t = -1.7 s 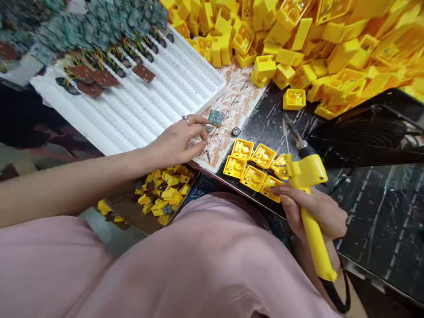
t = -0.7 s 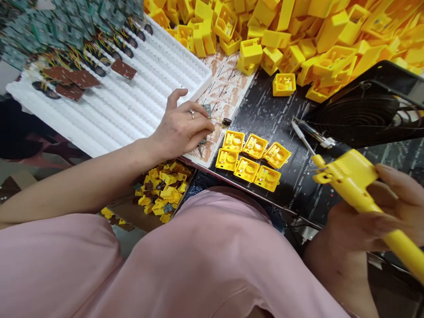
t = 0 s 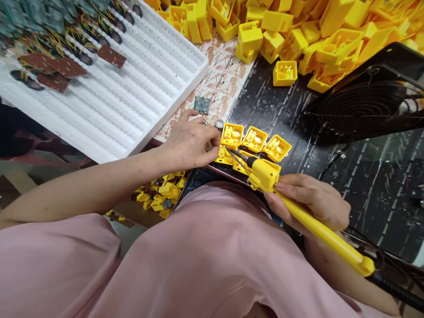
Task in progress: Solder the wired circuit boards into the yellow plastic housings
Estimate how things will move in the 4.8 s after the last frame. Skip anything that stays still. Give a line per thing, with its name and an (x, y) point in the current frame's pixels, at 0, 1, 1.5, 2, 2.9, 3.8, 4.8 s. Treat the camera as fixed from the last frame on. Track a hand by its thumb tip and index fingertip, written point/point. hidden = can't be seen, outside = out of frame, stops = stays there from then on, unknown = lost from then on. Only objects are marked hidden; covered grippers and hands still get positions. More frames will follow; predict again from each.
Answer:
yellow soldering gun: (291, 205) (298, 203) (307, 208) (296, 218) (309, 208) hidden (310, 185)
left hand: (215, 144)/(213, 149) (214, 142)/(217, 131) (206, 145)/(211, 149) (215, 150)/(213, 157) (217, 150)/(212, 157) (217, 119)/(218, 126) (223, 126)/(220, 130)
right hand: (263, 184)/(273, 192) (271, 183)/(279, 172) (279, 188)/(292, 172) (264, 200)/(270, 206) (280, 191)/(288, 180) unknown

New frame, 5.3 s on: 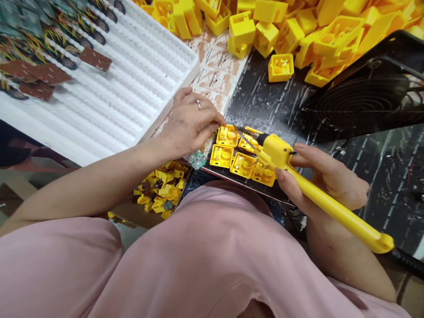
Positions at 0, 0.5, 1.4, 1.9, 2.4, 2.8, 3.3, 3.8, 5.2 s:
yellow soldering gun: (305, 186) (309, 192) (320, 193) (319, 188) (317, 182) (328, 164) (312, 175) (333, 199) (314, 198)
wired circuit board: hidden hidden hidden hidden (199, 106) (268, 155) (242, 158) hidden hidden
left hand: (214, 123)/(222, 127) (218, 131)/(215, 141) (219, 135)/(215, 140) (118, 62)/(130, 65) (215, 106)/(200, 80) (254, 138)/(261, 150) (260, 129)/(270, 140) (235, 128)/(233, 131) (237, 130)/(235, 132)
right hand: (271, 170)/(291, 147) (271, 180)/(277, 167) (281, 179)/(287, 178) unknown

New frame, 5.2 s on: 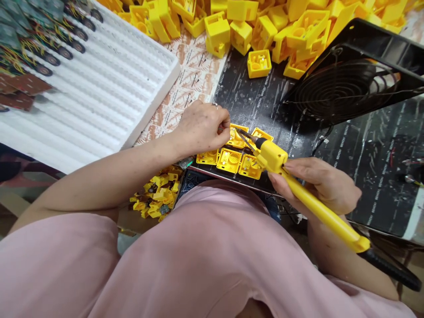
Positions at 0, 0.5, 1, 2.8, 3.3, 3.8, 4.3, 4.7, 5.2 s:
yellow soldering gun: (295, 186) (302, 185) (307, 190) hidden hidden (327, 175) (303, 168) (293, 185) (354, 242)
white ribbed foam tray: (70, 88) (70, 88) (70, 88) (70, 88) (83, 92) (111, 81) stops
wired circuit board: hidden hidden hidden (17, 85) outside outside (253, 154) (249, 175) hidden
left hand: (222, 128)/(222, 130) (222, 127)/(221, 130) (223, 125)/(225, 131) outside/(21, 77) outside (129, 60)/(118, 42) (247, 122)/(248, 135) (274, 162)/(264, 157) (215, 145)/(220, 143)
right hand: (269, 167)/(276, 171) (278, 171)/(295, 154) (274, 175)/(282, 166) unknown

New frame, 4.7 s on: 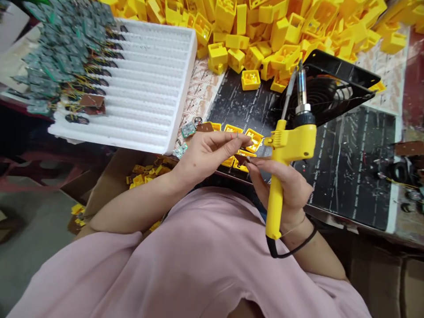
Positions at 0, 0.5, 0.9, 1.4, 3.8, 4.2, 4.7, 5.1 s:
yellow soldering gun: (280, 168) (330, 207) (291, 204) (272, 203) (311, 209) (306, 195) (301, 180) (298, 169)
wired circuit board: (242, 159) hidden hidden hidden hidden hidden (208, 149) (208, 149)
wired circuit board: hidden hidden hidden hidden hidden hidden (101, 105) (35, 39)
left hand: (260, 137)/(255, 146) (213, 141)/(218, 141) (212, 144)/(213, 146) (213, 145)/(213, 145) (215, 151)/(211, 158) (221, 150)/(220, 155) (102, 106)/(104, 103) (4, 12)/(46, 33)
right hand: (250, 165)/(251, 168) (309, 210)/(339, 157) (265, 187)/(279, 172) (244, 186)/(257, 194) (272, 195)/(280, 198) unknown

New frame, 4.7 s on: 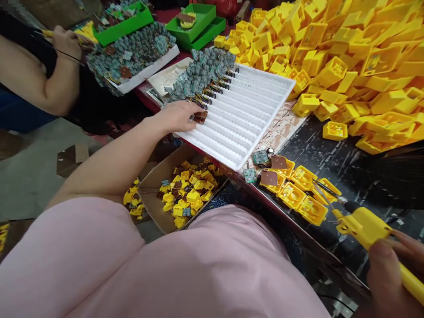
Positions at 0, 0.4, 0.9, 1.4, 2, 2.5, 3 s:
yellow soldering gun: (402, 269) (395, 252) (379, 233) (396, 246) (423, 280) outside outside
wired circuit board: (199, 116) (198, 75) (318, 199) (337, 209) hidden hidden hidden
left hand: (202, 117)/(200, 114) (201, 64)/(201, 71) (339, 182)/(330, 189) (345, 205)/(350, 209) (306, 168)/(297, 172) (306, 176)/(293, 176) (307, 176)/(294, 176)

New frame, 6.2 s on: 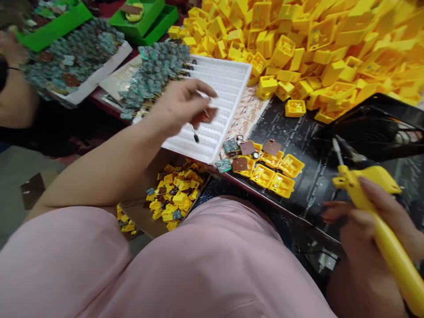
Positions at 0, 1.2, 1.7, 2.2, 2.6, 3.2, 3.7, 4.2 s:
yellow soldering gun: (374, 223) (399, 263) (389, 271) (362, 272) (369, 273) (390, 271) (381, 266) (381, 266)
wired circuit board: (204, 115) hidden hidden hidden hidden hidden hidden (263, 194)
left hand: (211, 87)/(212, 96) (263, 166)/(263, 168) (271, 170)/(260, 173) (274, 179)/(261, 187) (278, 180)/(263, 187) (280, 181)/(263, 186) (273, 172)/(264, 177) (273, 179)/(266, 180)
right hand: (331, 200)/(351, 181) (358, 257)/(402, 222) (339, 235)/(376, 228) (316, 240)/(327, 243) (316, 239)/(335, 248) (359, 246)/(346, 228) (333, 233)/(356, 224) (336, 229)/(350, 217)

